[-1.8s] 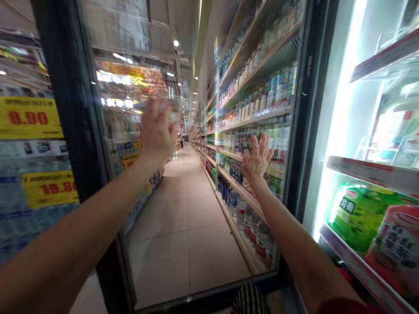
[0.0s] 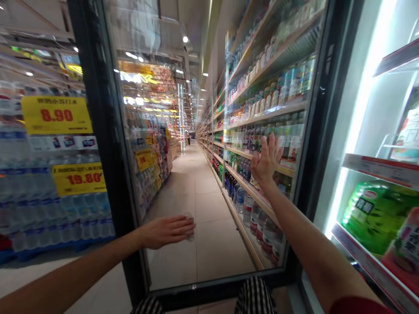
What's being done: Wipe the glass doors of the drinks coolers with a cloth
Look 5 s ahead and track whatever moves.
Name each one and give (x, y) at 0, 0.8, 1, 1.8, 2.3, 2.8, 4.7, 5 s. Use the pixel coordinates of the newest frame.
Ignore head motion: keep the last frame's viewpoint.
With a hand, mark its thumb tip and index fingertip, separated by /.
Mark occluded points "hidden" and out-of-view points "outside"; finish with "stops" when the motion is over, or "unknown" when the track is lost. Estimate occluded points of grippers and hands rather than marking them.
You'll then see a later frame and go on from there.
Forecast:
small pale cleaning cloth: (188, 227) (209, 190) (214, 163) (201, 93) outside outside hidden hidden
framed glass cooler door: (209, 118) (209, 118) (209, 118) (209, 118) (194, 57) (202, 63) hidden hidden
left hand: (175, 223)/(190, 224) (202, 198)/(215, 194) (212, 182)/(222, 173) (211, 111)/(216, 95) outside outside unknown
right hand: (256, 152)/(262, 137) (257, 152)/(262, 137) (257, 151)/(261, 137) (250, 149)/(252, 132) (237, 72)/(243, 42) (232, 22)/outside unknown

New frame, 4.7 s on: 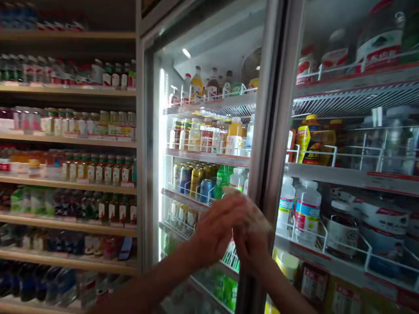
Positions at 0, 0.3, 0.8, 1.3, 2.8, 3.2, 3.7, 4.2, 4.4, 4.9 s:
small pale cleaning cloth: (247, 212) (218, 183) (179, 164) (174, 163) (184, 166) (174, 133) (177, 132) (189, 119) (163, 127) (158, 132)
framed glass cooler door: (196, 201) (201, 193) (207, 189) stops
left hand: (227, 228)/(247, 211) (214, 197)/(221, 187) (183, 176)/(183, 165) (178, 172)/(179, 163) (164, 185)/(157, 171) (158, 162)/(150, 149) (160, 151)/(152, 138) (159, 152)/(151, 139) (158, 152)/(152, 139) (159, 138)/(158, 127)
right hand: (236, 222)/(230, 205) (225, 192)/(220, 178) (216, 184)/(213, 171) (214, 185)/(213, 172) (181, 169)/(185, 158) (172, 145)/(171, 132) (181, 135)/(181, 121) (183, 126)/(186, 113) (168, 136)/(162, 123) (162, 147)/(157, 131)

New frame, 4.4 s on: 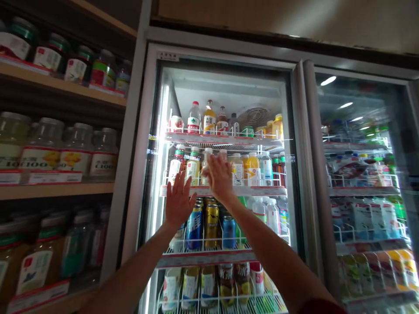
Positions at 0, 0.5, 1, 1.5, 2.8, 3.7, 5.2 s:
small pale cleaning cloth: (214, 160) (208, 168) (202, 162) (198, 184) (167, 172) (204, 208) (241, 158)
left hand: (195, 194)/(192, 177) (216, 175)/(209, 161) (202, 173)/(202, 161) (198, 190)/(203, 185) (179, 193)/(185, 180) (196, 204)/(206, 196) (187, 183)/(178, 164)
right hand: (218, 171)/(216, 156) (206, 186)/(205, 166) (243, 174)/(245, 160) (244, 174)/(246, 160) (247, 180)/(246, 165) (248, 181)/(247, 166) (242, 167)/(239, 156)

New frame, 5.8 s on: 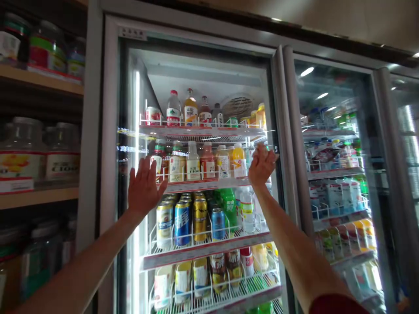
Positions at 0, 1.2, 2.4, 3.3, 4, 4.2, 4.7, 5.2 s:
small pale cleaning cloth: (265, 154) (240, 181) (223, 187) (228, 186) (261, 165) (219, 185) (239, 170) (238, 156)
left hand: (167, 179)/(155, 159) (180, 205)/(178, 187) stops
right hand: (244, 157)/(247, 146) (234, 192)/(232, 177) (225, 199)/(221, 185) (232, 196)/(226, 183) (245, 177)/(248, 165) (224, 192)/(218, 179) (229, 183)/(227, 170) (228, 174)/(230, 159)

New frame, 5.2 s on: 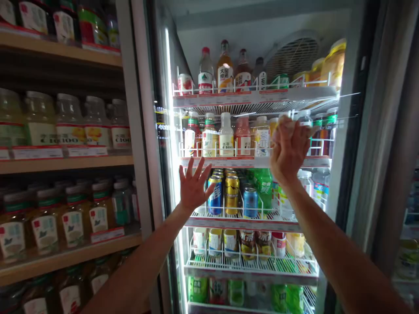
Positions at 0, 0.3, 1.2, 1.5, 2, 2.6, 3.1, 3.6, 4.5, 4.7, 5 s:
small pale cleaning cloth: (291, 129) (300, 129) (275, 143) (291, 142) (272, 165) (282, 138) (251, 164) (256, 172) (300, 146) (259, 169) (293, 146)
right hand: (272, 152)/(277, 132) (278, 150)/(285, 132) (263, 161)/(263, 144) (270, 166)/(273, 147) (270, 177)/(267, 161) (261, 163)/(263, 145) (251, 179)/(246, 164) (257, 180)/(252, 165) (275, 168)/(278, 151) (265, 176)/(261, 160) (285, 166)/(287, 148)

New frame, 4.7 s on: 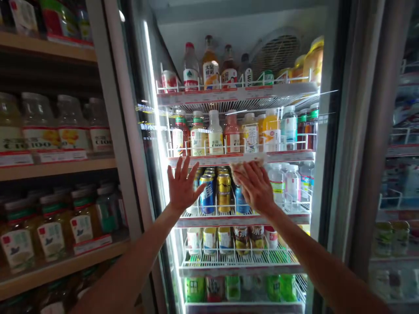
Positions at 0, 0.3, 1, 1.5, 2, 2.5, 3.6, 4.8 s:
small pale cleaning cloth: (247, 166) (278, 142) (277, 136) (274, 132) (273, 129) (271, 127) (257, 132) (246, 157)
right hand: (254, 172)/(248, 157) (272, 162)/(273, 144) (265, 157)/(267, 139) (268, 146)/(269, 128) unknown

